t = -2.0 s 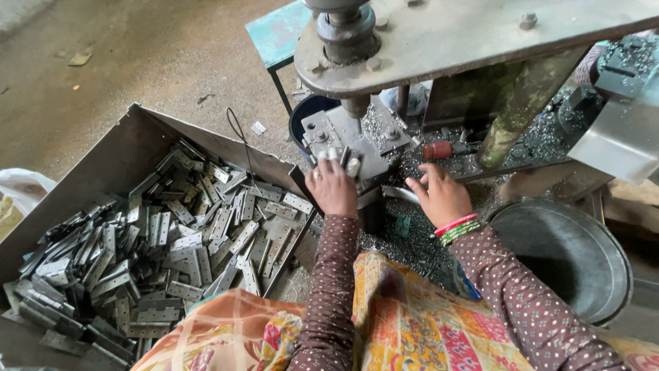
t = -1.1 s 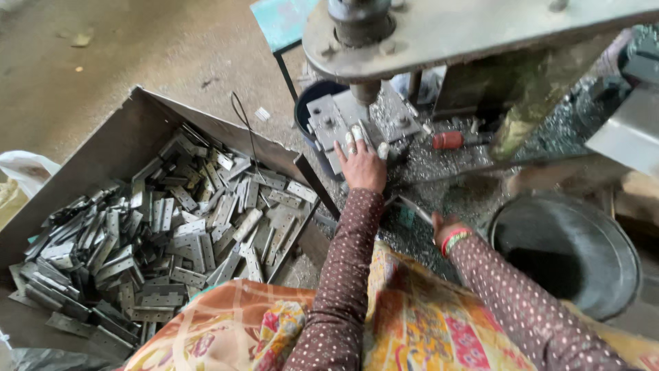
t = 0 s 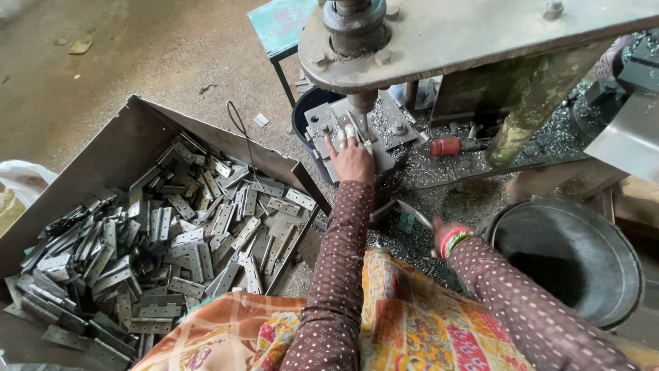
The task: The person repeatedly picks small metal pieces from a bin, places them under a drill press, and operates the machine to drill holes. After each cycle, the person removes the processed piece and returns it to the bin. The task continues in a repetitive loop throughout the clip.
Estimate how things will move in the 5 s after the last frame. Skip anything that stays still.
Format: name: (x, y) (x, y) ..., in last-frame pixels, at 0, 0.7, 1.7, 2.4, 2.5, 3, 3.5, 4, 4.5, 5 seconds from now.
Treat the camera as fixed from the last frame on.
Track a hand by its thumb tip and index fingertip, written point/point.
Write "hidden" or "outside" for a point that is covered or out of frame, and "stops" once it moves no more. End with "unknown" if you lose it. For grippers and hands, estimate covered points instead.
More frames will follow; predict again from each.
metal drill press lever: (418, 215) (424, 225) (417, 200) (414, 202) (412, 204) (413, 205) (415, 212) (417, 215) (415, 211) (413, 206)
steel hinge: hidden hidden hidden (341, 156) (360, 158) (365, 152) (359, 135) (360, 135) (361, 138) (356, 135)
left hand: (361, 151)/(360, 154) (365, 149)/(366, 147) (256, 233)/(248, 226) (338, 171)/(339, 151) (359, 180)/(354, 153) (369, 173)/(364, 158) (370, 171)/(366, 170) (365, 155)/(364, 153) (371, 168)/(367, 166) (365, 164)/(364, 164)
right hand: (430, 224)/(446, 235) (433, 248)/(450, 224) (421, 215)/(436, 206) (418, 219)/(431, 209) (417, 219)/(431, 209) (419, 222)/(432, 211) (425, 240)/(432, 220) (436, 216)/(447, 227) (429, 235)/(441, 216) (423, 234)/(435, 213)

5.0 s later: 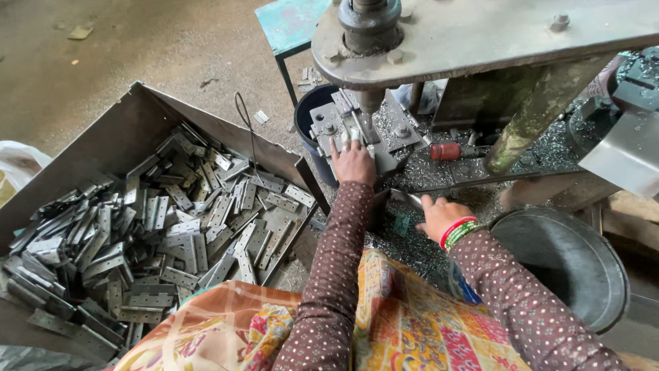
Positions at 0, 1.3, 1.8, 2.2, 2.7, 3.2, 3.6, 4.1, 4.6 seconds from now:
metal drill press lever: (413, 200) (413, 204) (411, 192) (416, 190) (409, 192) (410, 190) (414, 192) (420, 215) (423, 215)
steel hinge: (358, 128) (353, 111) (355, 121) (385, 161) (369, 154) (373, 144) (369, 143) (365, 134) (365, 130)
left hand: (366, 157)/(365, 157) (363, 150)/(364, 153) (371, 156)/(366, 155) (380, 176)/(377, 163) (367, 165)/(363, 144) (382, 169)/(376, 159) (384, 170)/(375, 170) (372, 161)/(369, 162) (373, 154)/(371, 157)
right hand: (422, 228)/(434, 208) (427, 229)/(432, 211) (416, 200)/(429, 190) (418, 179)/(433, 172) (416, 182)/(430, 175) (414, 192)/(431, 188) (420, 208)/(435, 198) (440, 225)/(457, 227) (442, 231)/(449, 234)

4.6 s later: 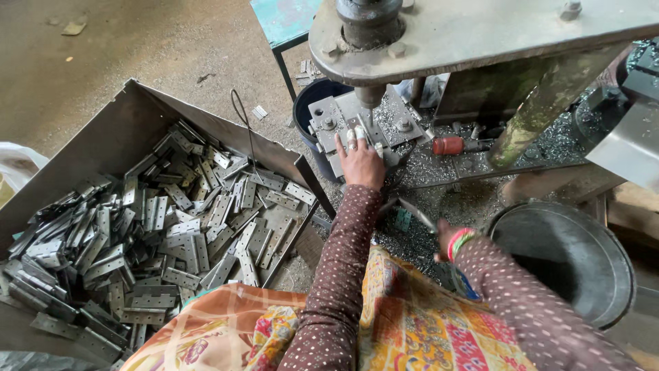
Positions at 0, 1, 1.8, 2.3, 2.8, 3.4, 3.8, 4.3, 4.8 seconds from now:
metal drill press lever: (421, 215) (419, 210) (417, 186) (415, 182) (413, 187) (410, 189) (410, 191) (411, 193) (418, 220)
steel hinge: (364, 129) (358, 122) (352, 111) stops
brass-tinted hinge: hidden hidden hidden (219, 197) (249, 196) (268, 157) (360, 154) (366, 143) (366, 141)
left hand: (372, 153)/(370, 156) (366, 152)/(364, 148) (275, 187)/(258, 180) (225, 201)/(224, 200) (244, 206)/(247, 204) (285, 159)/(270, 150) (348, 174)/(337, 160) (372, 165)/(368, 156) (371, 160)/(370, 156)
right hand: (439, 231)/(447, 234) (438, 236)/(446, 222) (421, 198)/(437, 186) (418, 196)/(435, 187) (419, 201)/(436, 193) (418, 206)/(433, 197) (418, 206)/(433, 199) (419, 208)/(433, 200) (430, 246)/(436, 229)

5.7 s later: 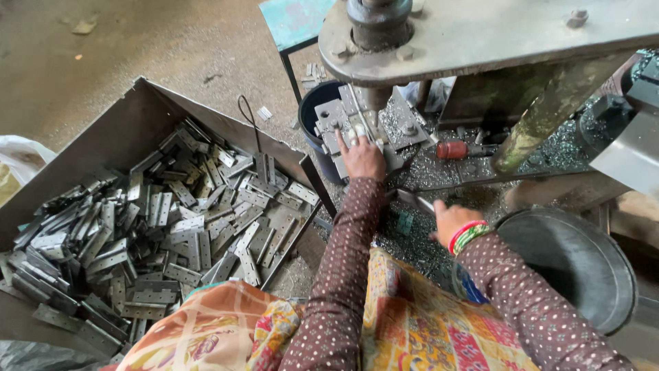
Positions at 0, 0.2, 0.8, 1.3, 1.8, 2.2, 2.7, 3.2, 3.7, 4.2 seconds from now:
metal drill press lever: (420, 202) (421, 214) (423, 217) (416, 193) (412, 190) (413, 190) (417, 192) (421, 217) stops
brass-tinted hinge: (366, 127) (363, 120) (361, 112) (377, 146) (371, 142) (363, 149) (370, 142) (369, 144) (365, 123) (361, 118)
left hand: (374, 152)/(371, 156) (368, 142)/(367, 148) (366, 139)/(368, 144) (385, 174)/(382, 173) (372, 147)/(366, 146) (361, 164)/(346, 150) (376, 165)/(372, 160) (375, 163)/(373, 157) (373, 155)/(372, 159) (369, 151)/(368, 154)
right hand: (435, 234)/(446, 215) (433, 253)/(443, 219) (442, 254)/(447, 223) (421, 195)/(438, 186) (420, 186)/(439, 174) (420, 187)/(437, 177) (422, 210)/(438, 199) (437, 238)/(445, 228) (435, 255)/(441, 223) (428, 243)/(441, 215)

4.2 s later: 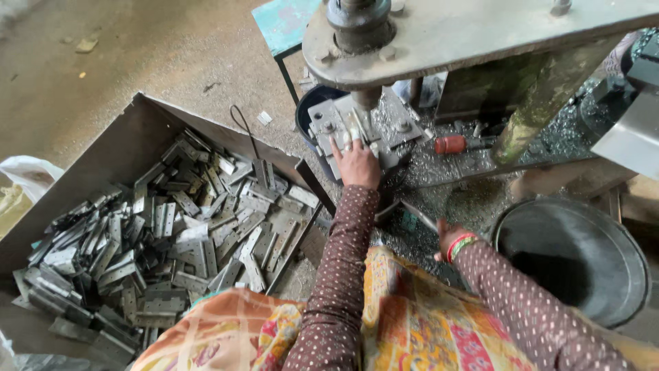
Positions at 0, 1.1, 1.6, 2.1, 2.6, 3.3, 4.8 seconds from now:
metal drill press lever: (422, 216) (420, 188) (420, 185) (418, 189) (416, 191) (417, 194) (422, 206)
dark steel hinge: (264, 173) (273, 171) (271, 170) (261, 156) (349, 158) (372, 149) (366, 138)
left hand: (367, 155)/(366, 158) (291, 190)/(274, 186) (279, 184)/(272, 177) (271, 174)/(259, 168) (354, 178)/(349, 158) (383, 165)/(374, 161) (374, 163)/(373, 165)
right hand: (431, 244)/(443, 216) (425, 197)/(443, 189) (424, 197)/(443, 191) (422, 201)/(442, 195) (426, 207)/(442, 200) (427, 209)/(442, 202) (446, 237)/(448, 214)

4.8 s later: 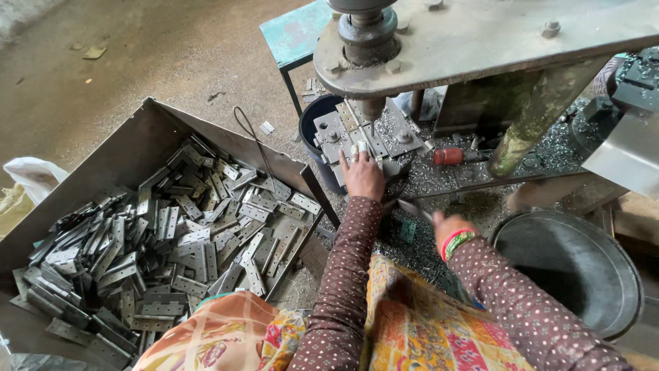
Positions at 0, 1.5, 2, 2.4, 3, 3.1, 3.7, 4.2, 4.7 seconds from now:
metal drill press lever: (418, 210) (420, 223) (418, 192) (416, 197) (413, 195) (413, 194) (415, 198) (420, 220) (421, 222)
dark steel hinge: (367, 141) (357, 122) (389, 163) (385, 167) (357, 157) (357, 157) (371, 150) (371, 151) (369, 138)
left hand: (373, 166)/(372, 168) (366, 149)/(367, 157) (385, 181)/(379, 162) (371, 170)/(367, 155) (358, 172)/(347, 161) (347, 173)/(338, 164) (381, 173)/(376, 172) (377, 167)/(372, 159) (375, 166)/(374, 175)
right hand: (441, 240)/(443, 218) (436, 262)/(441, 229) (423, 182)/(438, 171) (425, 183)/(440, 169) (423, 184)/(437, 172) (422, 186)/(436, 175) (422, 212)/(438, 205) (437, 249)/(442, 230) (434, 263)/(437, 225)

